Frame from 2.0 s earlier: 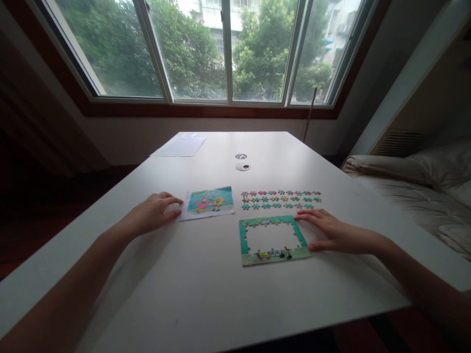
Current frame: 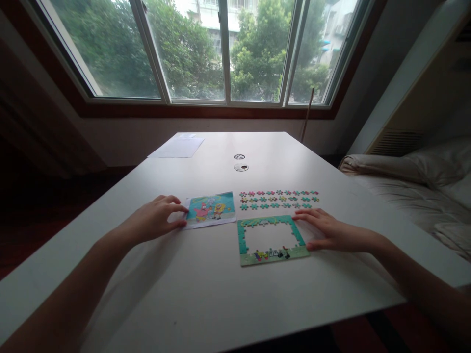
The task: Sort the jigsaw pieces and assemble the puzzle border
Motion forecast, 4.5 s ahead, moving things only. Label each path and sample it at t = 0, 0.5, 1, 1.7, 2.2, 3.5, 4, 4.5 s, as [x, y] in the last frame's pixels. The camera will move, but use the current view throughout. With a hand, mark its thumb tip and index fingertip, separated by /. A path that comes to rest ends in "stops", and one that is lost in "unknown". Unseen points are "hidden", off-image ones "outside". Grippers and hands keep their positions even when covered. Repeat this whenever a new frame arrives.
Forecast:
teal jigsaw piece: [296, 205] [296, 205] [296, 205] [297, 205] [296, 204] [277, 230] [267, 228] [265, 227]
left hand: [186, 223]/[188, 214] [218, 237]/[227, 227] [233, 253]/[247, 240] [232, 253]/[247, 240] [232, 254]/[246, 240] [233, 254]/[246, 240] [236, 247]/[245, 235] [255, 243]/[263, 229]
right hand: [308, 248]/[293, 219] [308, 248]/[293, 219] [310, 249]/[293, 219] [299, 207]/[296, 203] [298, 208]/[294, 204] [284, 229]/[282, 231] [275, 225]/[273, 227] [273, 225]/[270, 224]

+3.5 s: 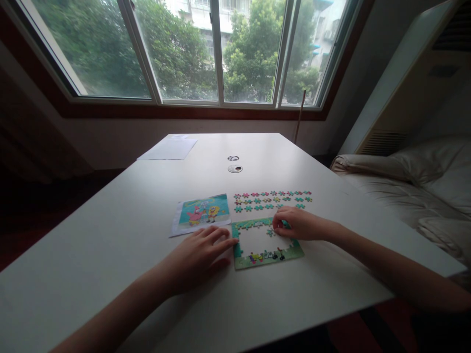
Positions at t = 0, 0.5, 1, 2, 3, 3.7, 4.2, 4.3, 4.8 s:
teal jigsaw piece: [271, 232] [262, 230] stops
teal jigsaw piece: [300, 206] [300, 206] [300, 206] [300, 206] [300, 206] [300, 206] [300, 208] [300, 209] [290, 209]
left hand: [227, 258]/[241, 244] [230, 251]/[239, 238] [249, 246]/[258, 231] [251, 244]/[257, 231] [248, 246]/[258, 228] [226, 243]/[233, 237] [227, 248]/[234, 240] stops
right hand: [278, 231]/[277, 233] [269, 227]/[267, 229] [267, 227]/[264, 226] [266, 229]/[261, 228] [268, 230]/[263, 230] [306, 207]/[304, 204] [303, 210]/[303, 207] [302, 211]/[303, 208] [293, 208]/[291, 207]

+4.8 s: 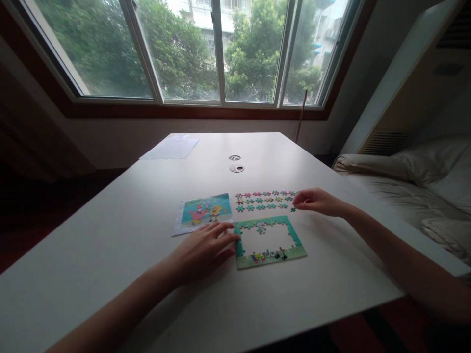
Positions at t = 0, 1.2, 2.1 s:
teal jigsaw piece: [293, 209] [249, 230] [250, 232]
right hand: [296, 208]/[294, 207] [246, 237]/[244, 230] [288, 217]/[285, 215]

